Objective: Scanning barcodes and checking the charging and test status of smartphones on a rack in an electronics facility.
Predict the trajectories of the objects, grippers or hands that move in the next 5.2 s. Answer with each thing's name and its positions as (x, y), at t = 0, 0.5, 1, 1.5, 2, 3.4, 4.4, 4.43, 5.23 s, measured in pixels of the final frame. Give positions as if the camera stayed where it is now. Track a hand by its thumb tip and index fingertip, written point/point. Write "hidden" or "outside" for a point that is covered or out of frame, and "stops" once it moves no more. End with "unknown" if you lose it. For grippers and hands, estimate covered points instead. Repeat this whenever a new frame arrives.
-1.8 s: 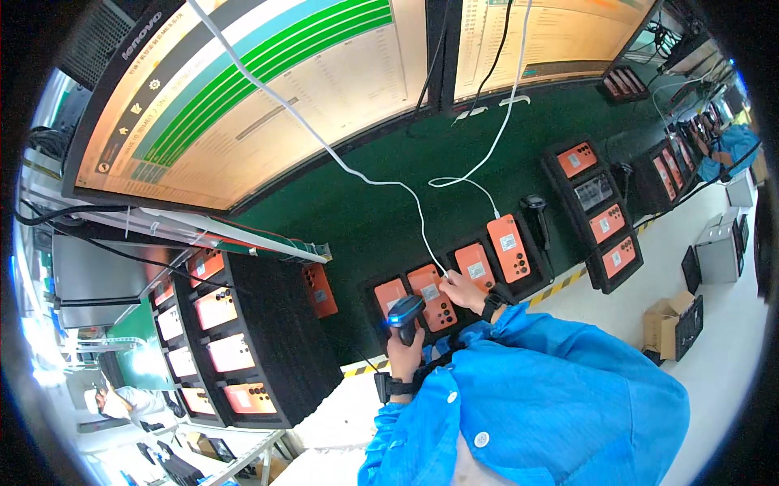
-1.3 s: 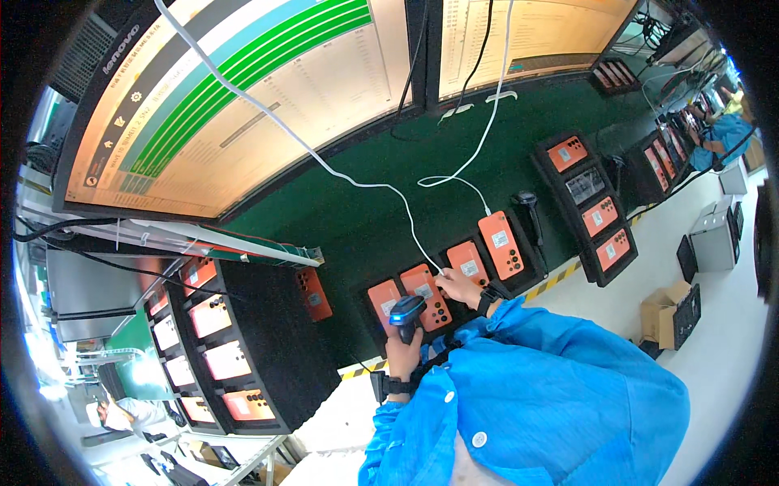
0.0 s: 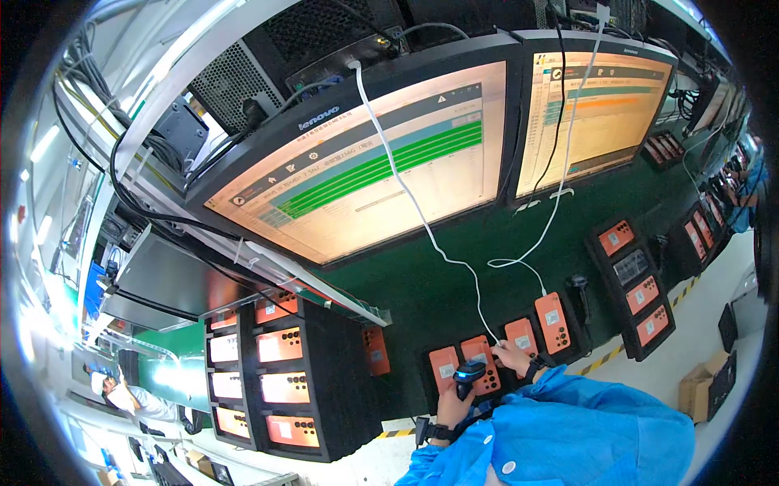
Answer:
barcode scanner with blue light: (467, 377) (459, 378) (463, 380) (466, 376) (467, 374) (404, 369) stops
white charging cable: (425, 224) (418, 231) (423, 242) (424, 234) (430, 211) (441, 248) (433, 220) stops
left hand: (474, 391)/(462, 384) (467, 394)/(455, 387) (470, 393)/(459, 388) (470, 389)/(460, 380) (470, 390)/(461, 384) (486, 372)/(485, 363) (468, 346)/(458, 330) (465, 347)/(455, 330) (460, 388)/(455, 376)
right hand: (492, 349)/(493, 353) (488, 349)/(490, 353) (490, 352)/(494, 355) (491, 350)/(494, 351) (486, 355)/(495, 355) (490, 359)/(488, 356) (523, 312)/(528, 299) (534, 305)/(541, 291) (534, 308)/(534, 298)

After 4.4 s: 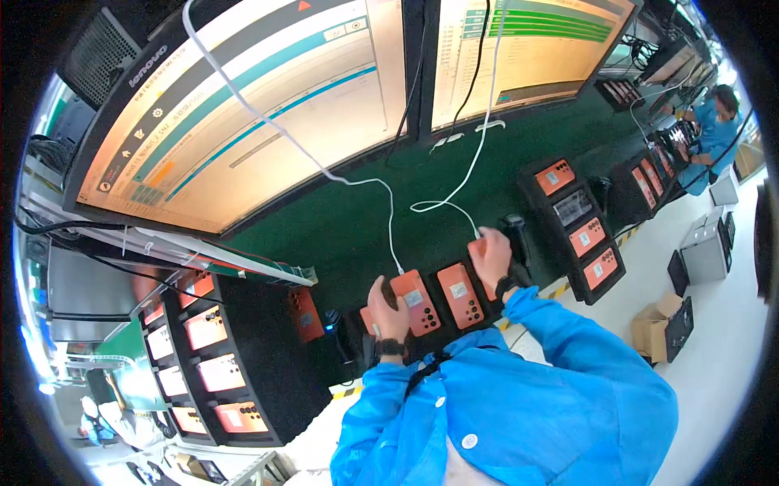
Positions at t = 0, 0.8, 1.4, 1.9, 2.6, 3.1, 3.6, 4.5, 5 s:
white charging cable: (476, 156) (476, 156) (476, 156) (476, 156) (476, 156) (476, 156) (476, 156) (501, 158) (468, 218)
black barcode scanner: (517, 236) (517, 236) (516, 229) (517, 260) (486, 298) (489, 297) (484, 297) (522, 249) (522, 249)
left hand: (397, 302)/(384, 285) (400, 345)/(393, 332) (408, 345)/(406, 338) (408, 341)/(391, 324) (417, 333)/(412, 330) (419, 328)/(409, 323) (417, 331)/(411, 327) (457, 298)/(449, 289) (472, 303)/(466, 294)
right hand: (467, 250)/(474, 235) (467, 254)/(466, 243) (511, 240)/(516, 238) (515, 275)/(519, 257) (485, 315)/(489, 299) (489, 312)/(491, 289) (486, 314)/(486, 296) (487, 256)/(481, 260) (477, 292)/(474, 290)

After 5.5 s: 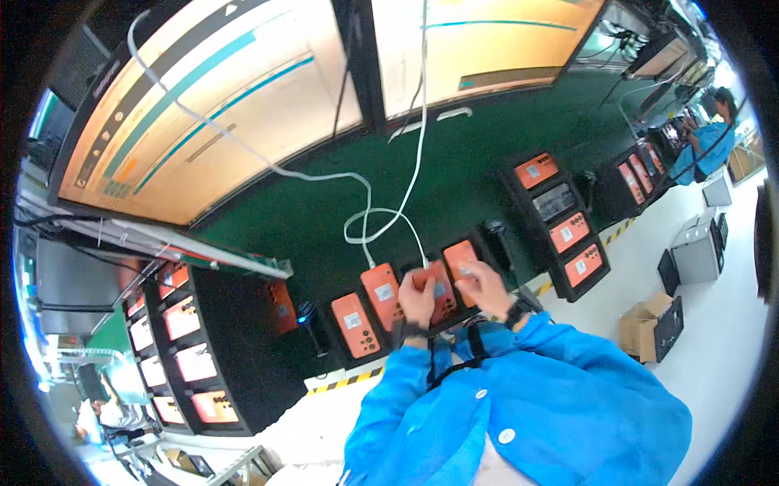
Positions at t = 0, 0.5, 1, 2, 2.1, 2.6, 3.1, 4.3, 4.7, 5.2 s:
white charging cable: hidden hidden hidden (645, 88) (645, 88) (645, 88) (645, 88) (645, 88) (645, 88) (629, 88)
left hand: (429, 279)/(420, 271) (593, 409)/(624, 393) (707, 402)/(718, 389) (738, 225)/(740, 223) (739, 217)/(741, 215) (740, 189)/(741, 185) (725, 152)/(725, 145) (720, 129)/(719, 122) (722, 128)/(721, 122) (696, 130)/(693, 124)
right hand: (460, 287)/(460, 277) (539, 392)/(537, 392) (562, 398)/(559, 397) (633, 324)/(628, 325) (633, 316)/(629, 316) (654, 263)/(651, 265) (655, 168)/(652, 168) (635, 139)/(632, 140) (620, 146)/(617, 149) (614, 141)/(616, 146)

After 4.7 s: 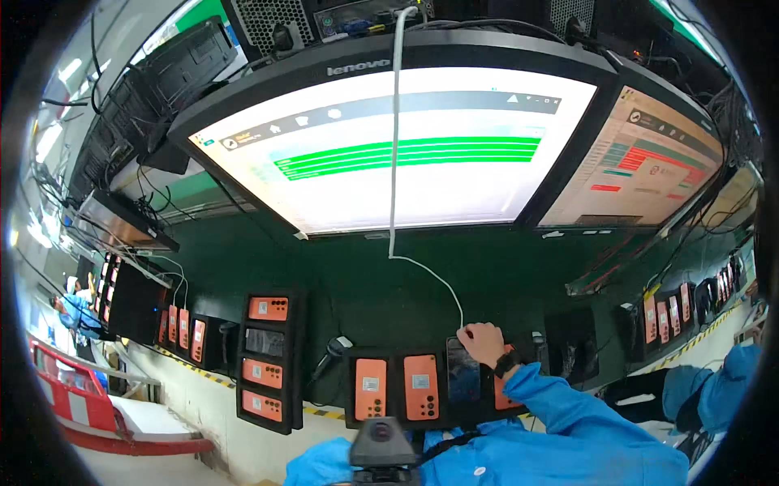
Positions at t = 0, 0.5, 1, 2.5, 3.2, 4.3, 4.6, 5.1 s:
white charging cable: (392, 255) (395, 245) (377, 244) (406, 265) (406, 265) (383, 230) (375, 242) (338, 268)
black barcode scanner: (331, 356) (331, 356) (331, 356) (331, 356) (344, 386) (331, 354) (339, 347) (339, 347)
left hand: outside (225, 377)/(223, 362) (341, 386)/(339, 381) (367, 319)/(360, 302) (351, 396)/(345, 400) (338, 364)/(331, 359) (355, 368)/(350, 354) (374, 395)/(373, 383)
right hand: (465, 328)/(469, 329) (464, 317)/(468, 326) (460, 338)/(478, 346) (457, 282)/(452, 269) (517, 443)/(513, 447) (370, 370)/(383, 371) (390, 368)/(391, 373) (377, 386)/(376, 380)

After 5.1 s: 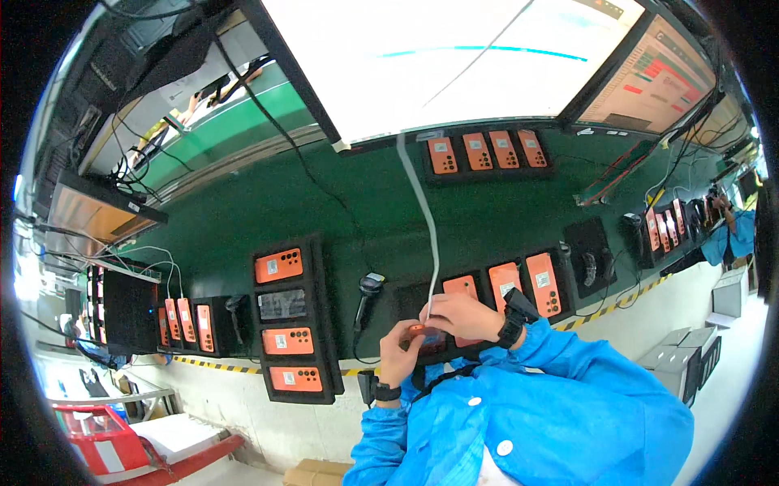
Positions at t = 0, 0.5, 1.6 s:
white charging cable: (410, 173) (446, 128) (446, 128)
orange smartphone: (425, 334) (411, 307) (406, 308)
black barcode scanner: (567, 264) hidden (570, 293)
left hand: (421, 337)/(418, 323) (401, 297)/(385, 273) (520, 275)/(517, 265)
right hand: (429, 323)/(425, 318) (539, 253)/(547, 244) (564, 314)/(563, 312)

